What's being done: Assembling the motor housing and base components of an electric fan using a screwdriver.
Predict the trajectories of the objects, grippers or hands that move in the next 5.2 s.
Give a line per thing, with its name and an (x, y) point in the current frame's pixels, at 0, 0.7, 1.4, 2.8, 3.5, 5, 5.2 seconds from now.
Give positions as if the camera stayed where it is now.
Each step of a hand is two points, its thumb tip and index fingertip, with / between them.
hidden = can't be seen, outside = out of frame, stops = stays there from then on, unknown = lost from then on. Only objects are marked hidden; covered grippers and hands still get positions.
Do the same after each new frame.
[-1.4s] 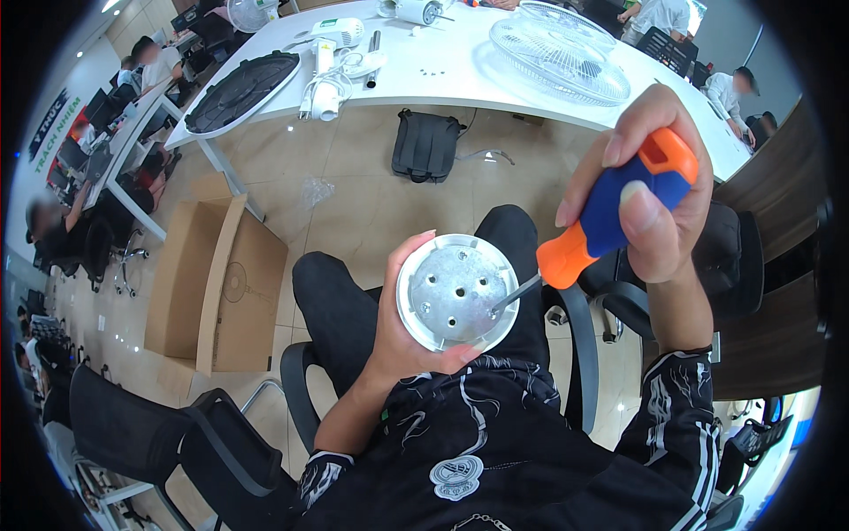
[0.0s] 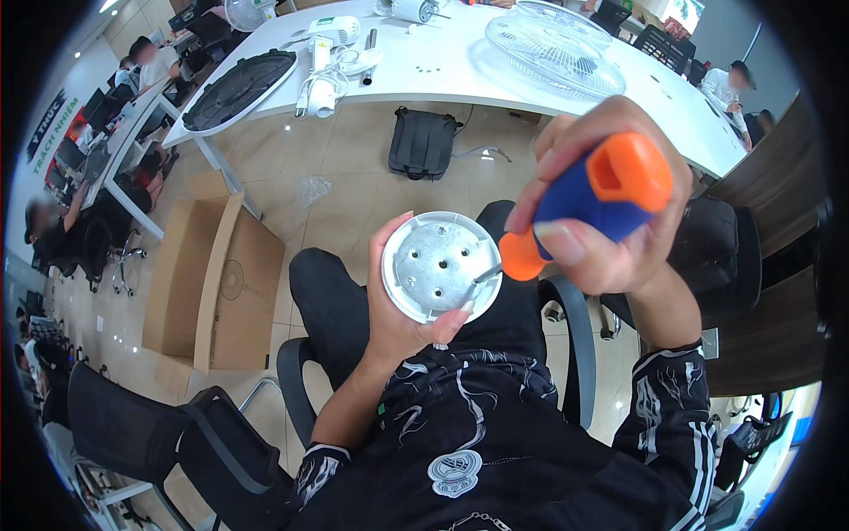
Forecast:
orange and blue screwdriver: (557, 226) (472, 209) (421, 197) (500, 85) (495, 79) (503, 80) (503, 80)
white flared fan stand column: (442, 269) (448, 281) (447, 291) (365, 268) (306, 275) (480, 65) (480, 68)
left hand: (468, 314)/(410, 217) (478, 338)/(415, 224) (473, 334)/(420, 231) (381, 271)/(368, 238) (269, 270)/(269, 251) (341, 277)/(323, 265) (343, 280)/(326, 268)
right hand: (534, 241)/(550, 148) (509, 166)/(477, 123) (382, 270)/(368, 175) (501, 90)/(513, 93) (494, 87)/(512, 79) (486, 105)/(495, 111) (484, 99)/(496, 107)

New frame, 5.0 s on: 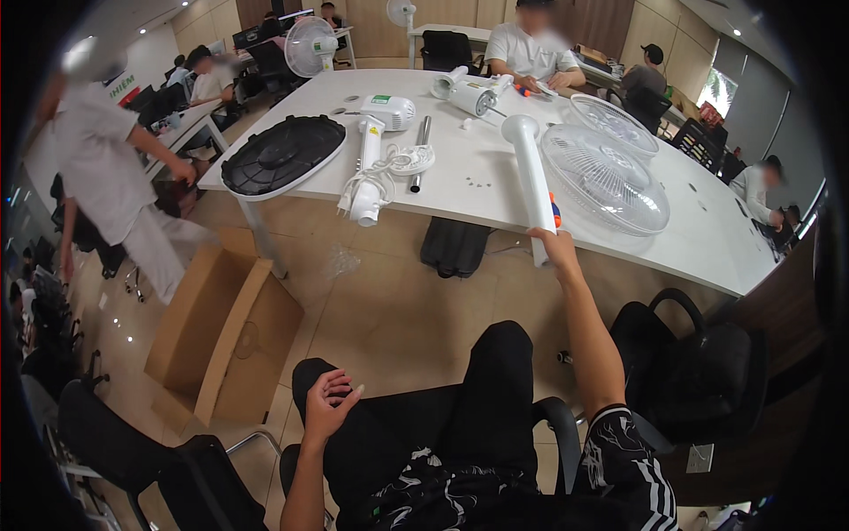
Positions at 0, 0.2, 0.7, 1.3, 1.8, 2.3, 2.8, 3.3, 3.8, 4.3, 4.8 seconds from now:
white fan motor body with control panel and cord: (371, 149) (371, 149) (371, 149) (371, 149) (371, 149) (368, 153) (373, 153) (382, 153) (389, 185) (365, 222) (342, 322)
left hand: (361, 392)/(345, 373) (363, 393)/(347, 375) (367, 401)/(351, 382) (364, 401)/(351, 387) (365, 399)/(351, 384) (358, 399)/(349, 385) (360, 399)/(354, 383) (363, 301)/(368, 291) (365, 139)/(389, 154) (354, 156)/(367, 165) (367, 302)/(354, 271)
right hand: (531, 233)/(539, 237) (530, 225)/(540, 231) (526, 215)/(550, 219) (475, 207)/(505, 200) (354, 199)/(383, 204) (363, 203)/(372, 208) (383, 177)/(388, 184) (403, 176)/(400, 182) (420, 234)/(426, 204) (410, 345)/(417, 291) (459, 383)/(451, 363)

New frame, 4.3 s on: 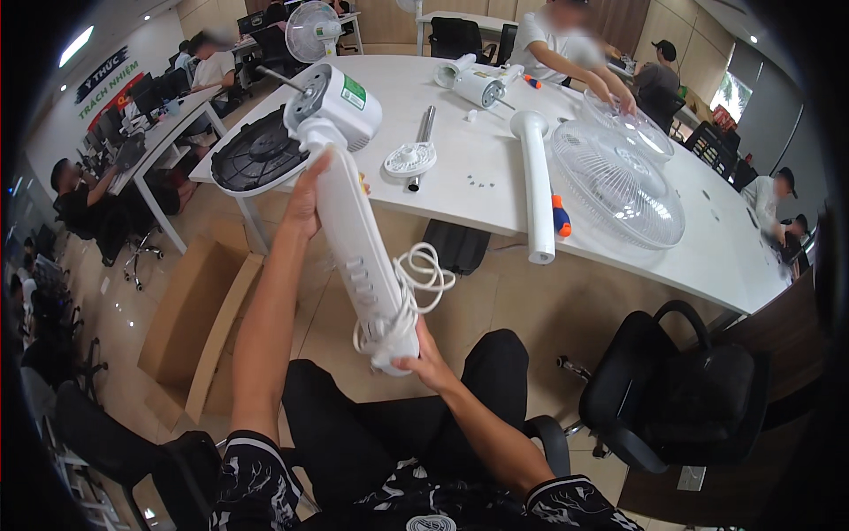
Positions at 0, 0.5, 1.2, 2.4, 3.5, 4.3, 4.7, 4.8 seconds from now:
white fan motor body with control panel and cord: (352, 226) (319, 338) (307, 398) (337, 446) (349, 448) (334, 447) stops
round white vented motor cover: (410, 159) (410, 159) (409, 159) (441, 467) (432, 457) (426, 461) (427, 458) (428, 453)
left hand: (338, 154)/(354, 162) (346, 319)/(333, 283) (341, 421)/(341, 382) (374, 470)/(378, 442) (412, 481)/(419, 437) (404, 484)/(415, 442) (405, 480)/(413, 437) (405, 477)/(412, 434)
right hand: (396, 359)/(406, 300) (447, 398)/(441, 374) (419, 154)/(428, 169) (448, 429)/(444, 440) (441, 423)/(444, 426) (439, 429)/(434, 426) (440, 421)/(435, 422) (438, 419)/(434, 422)

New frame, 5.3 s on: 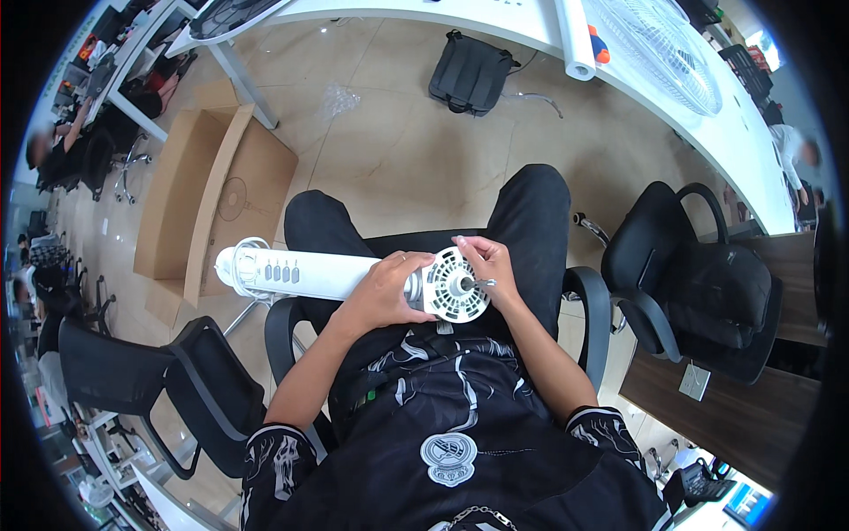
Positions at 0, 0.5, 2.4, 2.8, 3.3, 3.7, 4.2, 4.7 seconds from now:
round white vented motor cover: (456, 284) (462, 274) (474, 285) (473, 283) (470, 287) (471, 294) (466, 295) (456, 282)
small metal screw: hidden hidden hidden hidden (520, 1) (520, 1) (521, 3) (502, 204)
left hand: (431, 316)/(432, 262) (437, 301)/(442, 245) (459, 322)/(456, 250) (462, 319)/(462, 241) (466, 326)/(469, 249) (463, 332)/(473, 255) (460, 333)/(468, 255) (458, 322)/(445, 245)
right hand: (459, 241)/(453, 251) (478, 241)/(464, 243) (479, 238)/(463, 245) (471, 239)/(463, 247) (495, 122)/(492, 126) (525, 10)/(530, 4) (524, 8)/(528, 9) (504, 192)/(503, 191)

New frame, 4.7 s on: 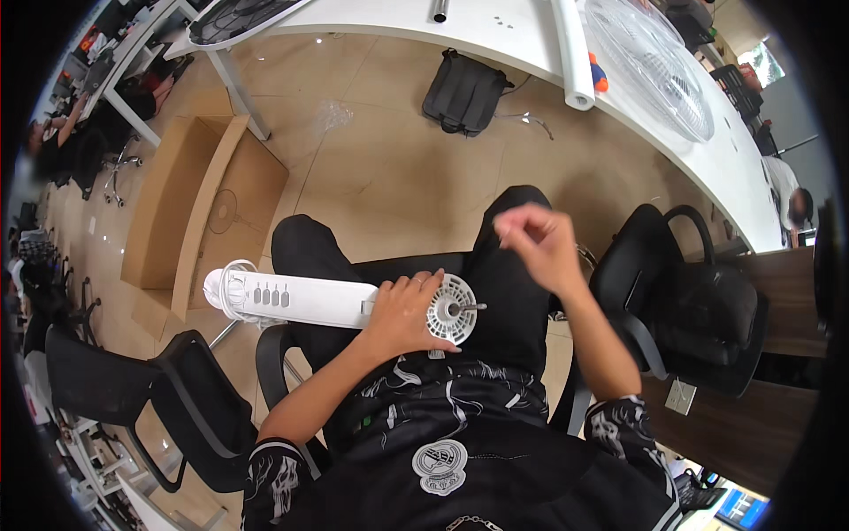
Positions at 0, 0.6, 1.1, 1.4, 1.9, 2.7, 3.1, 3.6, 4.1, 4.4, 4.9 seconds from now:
small metal screw: (501, 239) (460, 294) (465, 273) (464, 274) (469, 280) (469, 290) (473, 291) (485, 302) (475, 348) (462, 346) (448, 327)
left hand: (451, 349)/(440, 273) (442, 354)/(442, 283) (426, 354)/(428, 280) (424, 351)/(432, 281) (421, 342)/(436, 278) (430, 352)/(427, 275) (427, 354)/(428, 284) (429, 357)/(432, 286) stops
right hand: (501, 224)/(500, 223) (467, 297)/(465, 291) (465, 271)/(462, 273) (463, 273)/(459, 275) (467, 279)/(462, 280) (471, 293)/(468, 293) (473, 293)/(469, 292) (486, 308)/(484, 301) (477, 355)/(477, 347) (464, 353)/(466, 347) (456, 337)/(456, 331)

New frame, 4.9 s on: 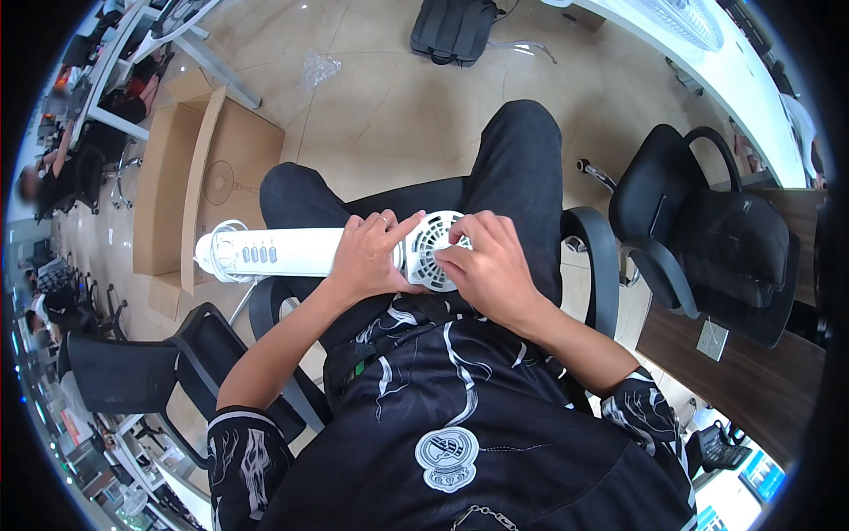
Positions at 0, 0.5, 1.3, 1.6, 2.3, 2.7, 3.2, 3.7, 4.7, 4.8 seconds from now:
right hand: (449, 266)/(448, 258) (439, 259)/(440, 256) (441, 250)/(441, 243) (443, 249)/(442, 244) (438, 252)/(447, 227) (441, 257)/(453, 226) (445, 309)/(436, 273) (441, 308)/(436, 252) (605, 8)/(614, 4) outside

